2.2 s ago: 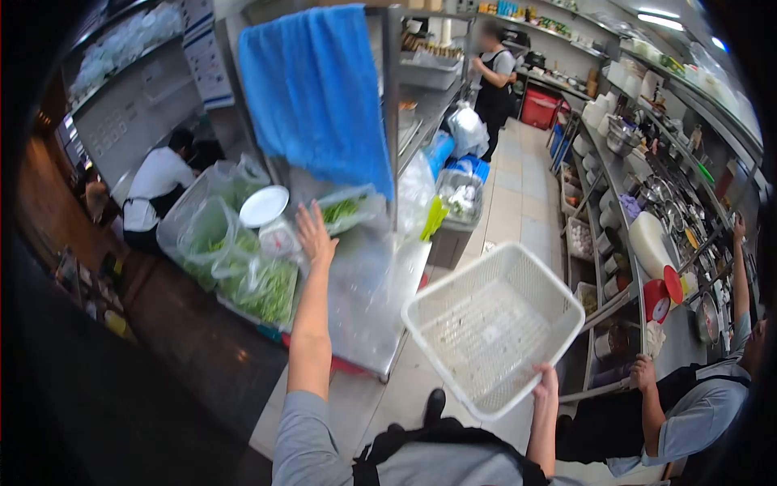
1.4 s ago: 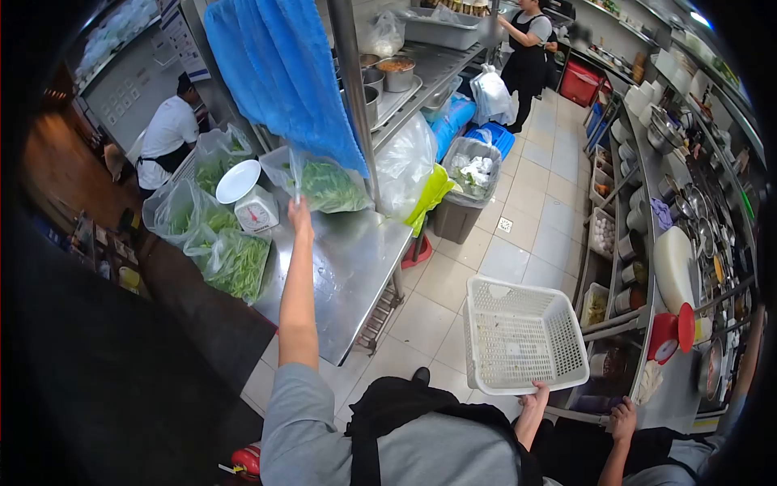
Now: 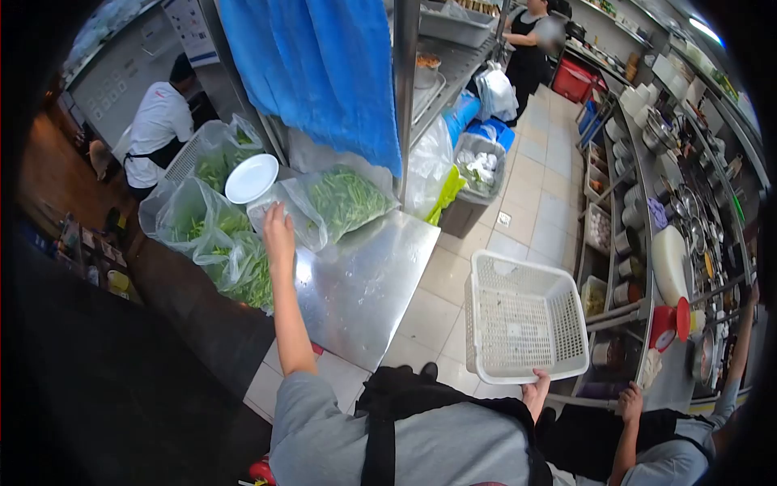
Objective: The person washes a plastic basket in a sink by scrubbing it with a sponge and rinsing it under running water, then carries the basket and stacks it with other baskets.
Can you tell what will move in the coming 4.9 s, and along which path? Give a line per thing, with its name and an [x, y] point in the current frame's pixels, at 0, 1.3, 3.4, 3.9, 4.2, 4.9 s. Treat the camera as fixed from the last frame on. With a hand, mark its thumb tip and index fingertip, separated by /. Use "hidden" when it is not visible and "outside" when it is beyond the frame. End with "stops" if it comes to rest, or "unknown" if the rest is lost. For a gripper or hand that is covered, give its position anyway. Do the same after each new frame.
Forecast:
white perforated plastic basket: [526, 320] [549, 327] outside outside outside hidden
left hand: [287, 215]/[282, 203] [512, 305]/[537, 279] [560, 422]/[553, 421] [617, 446]/[615, 444] [641, 447]/[641, 444] [685, 465]/[685, 466]
right hand: [531, 376]/[536, 361] [540, 359]/[539, 370] outside outside outside unknown

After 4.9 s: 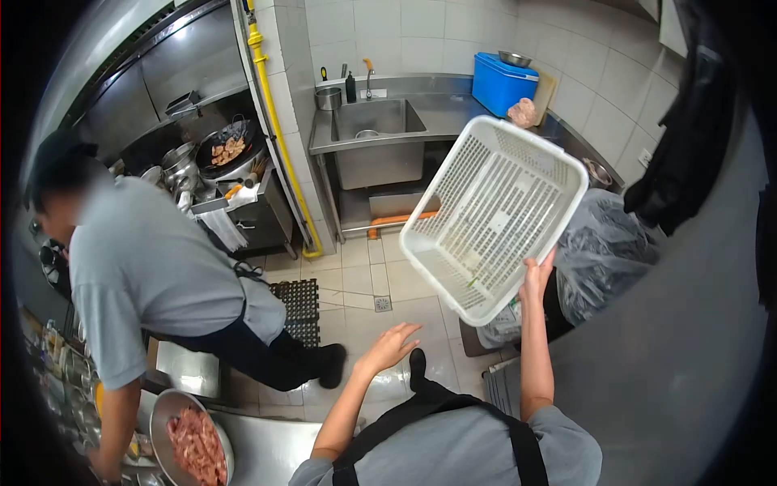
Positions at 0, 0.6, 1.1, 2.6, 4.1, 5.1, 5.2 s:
white perforated plastic basket: [494, 219] [408, 63] [365, 59] [360, 94] [359, 91] [365, 87] [367, 86]
left hand: [417, 343]/[419, 326] [351, 255]/[345, 252] [339, 55]/[344, 60] [351, 102]/[349, 102] [363, 97]/[357, 97] [375, 73]/[364, 76] [383, 76]/[370, 78]
right hand: [526, 260]/[551, 233] [439, 89]/[446, 68] [397, 74]/[387, 63] [379, 97]/[377, 97] [361, 87]/[359, 89] [362, 72]/[361, 81] [361, 72]/[360, 80]

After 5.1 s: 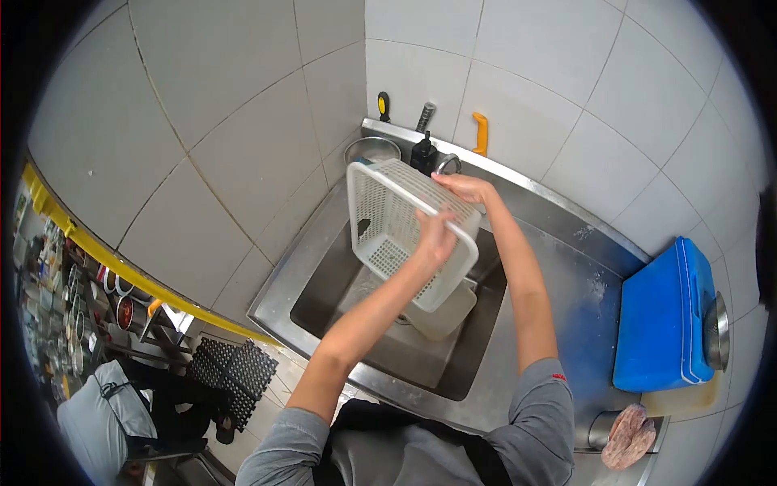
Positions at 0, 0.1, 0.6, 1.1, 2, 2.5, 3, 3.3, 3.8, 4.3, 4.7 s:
white perforated plastic basket: [410, 231] [415, 233] [427, 267] [357, 274] [376, 280] [303, 305] [306, 313] [305, 315] [295, 316] [289, 320] [289, 321]
left hand: [453, 212]/[426, 194] [467, 235]/[440, 209] [441, 326]/[438, 281] [325, 336]/[321, 301] [294, 328]/[296, 307] [232, 356]/[237, 353] [229, 371]/[237, 357] [231, 366]/[213, 357] [245, 366]/[213, 350] stops
right hand: [432, 174]/[425, 190] [426, 177]/[423, 189] [449, 187]/[434, 200] [428, 209]/[424, 210] [486, 220]/[444, 232] [408, 237]/[402, 235] [449, 215]/[453, 213] [375, 217]/[372, 213] [323, 251]/[322, 251] [299, 269]/[300, 269] [294, 305]/[294, 302]

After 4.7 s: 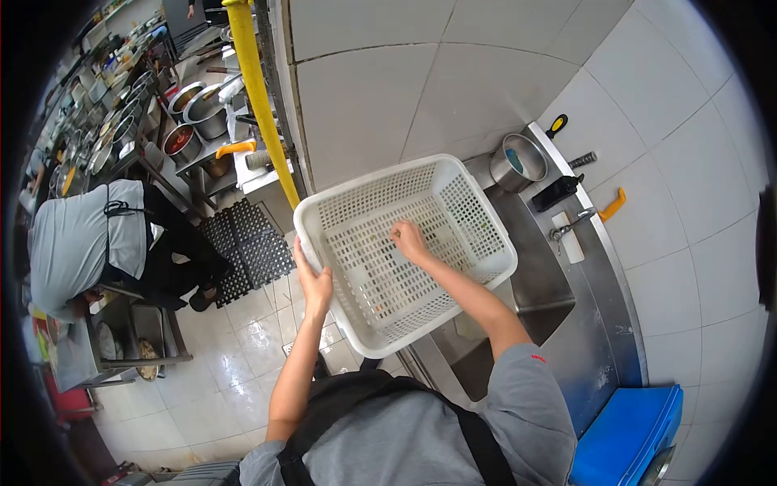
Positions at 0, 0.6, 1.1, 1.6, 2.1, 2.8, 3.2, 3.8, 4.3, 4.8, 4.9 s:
right hand: [394, 237]/[395, 234] [413, 215]/[414, 216] [446, 214]/[446, 211] [470, 246]/[471, 244] [500, 213]/[500, 210] [501, 249]/[513, 247] [511, 248]/[511, 238] [478, 231]/[480, 224] [476, 227]/[476, 217] [386, 233]/[386, 234] [381, 231]/[379, 231]

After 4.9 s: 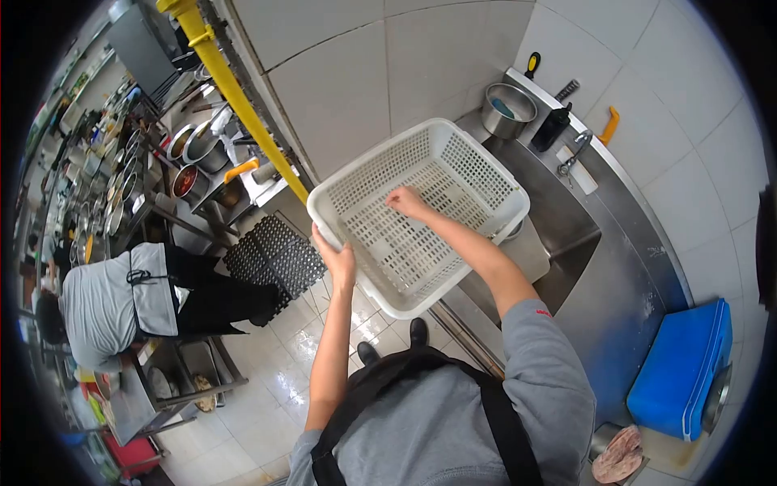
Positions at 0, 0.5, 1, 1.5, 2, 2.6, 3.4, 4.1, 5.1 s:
white perforated plastic basket: [418, 217] [421, 213] [421, 214] [423, 211] [424, 211] [421, 209] [434, 200] stops
green and blue sponge: [501, 107] [501, 107] [501, 107] [498, 105] [520, 103] [508, 116] [405, 195] [395, 194] [421, 243]
left hand: [346, 243]/[314, 222] [347, 245]/[317, 222] [345, 250]/[316, 223] [351, 246]/[323, 218] [352, 245]/[323, 219] [353, 245]/[321, 216] [367, 229]/[338, 208] [375, 229]/[346, 209] [374, 228]/[344, 210]
right hand: [391, 204]/[389, 204] [389, 208]/[388, 207] [539, 208]/[547, 200] [502, 105]/[510, 100] [529, 93]/[530, 91] [509, 115]/[509, 116] [412, 200]/[402, 185] [403, 191]/[402, 188] [434, 238]/[429, 239]

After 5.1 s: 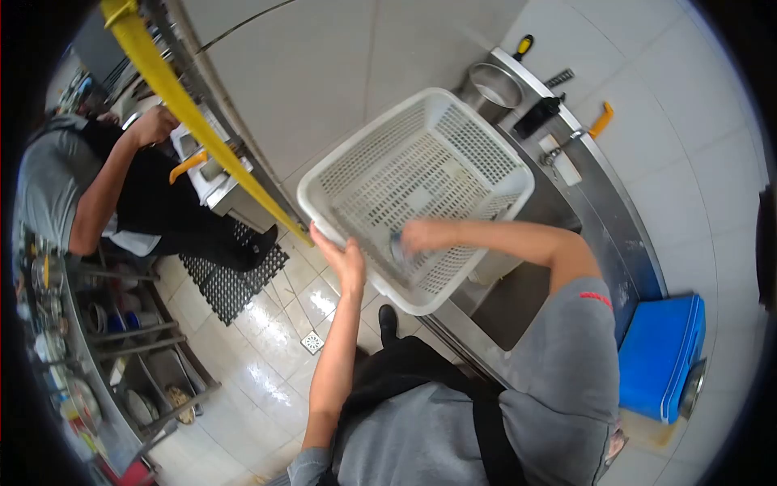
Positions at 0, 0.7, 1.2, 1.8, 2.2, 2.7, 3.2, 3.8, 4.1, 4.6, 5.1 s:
green and blue sponge: [399, 245] [434, 194] [381, 140] [344, 147] [407, 104] [560, 189] [543, 148] [549, 123] [555, 117] [557, 114] [521, 141]
left hand: [349, 237]/[311, 217] [350, 239]/[315, 219] [349, 241]/[313, 219] [349, 244]/[314, 221] [347, 243]/[316, 220] [348, 241]/[317, 220] [350, 241]/[313, 215] [476, 158]/[490, 134] [558, 94]/[577, 93] [551, 96]/[565, 99] [527, 94]/[553, 67]
right hand: [416, 241]/[410, 242] [439, 199]/[442, 191] [367, 158]/[368, 143] [355, 157]/[353, 144] [413, 114]/[415, 103] [558, 191]/[553, 182] [556, 152]/[551, 139] [562, 133]/[556, 119] [566, 128]/[562, 115] [570, 120]/[560, 108] [541, 139]/[521, 132]

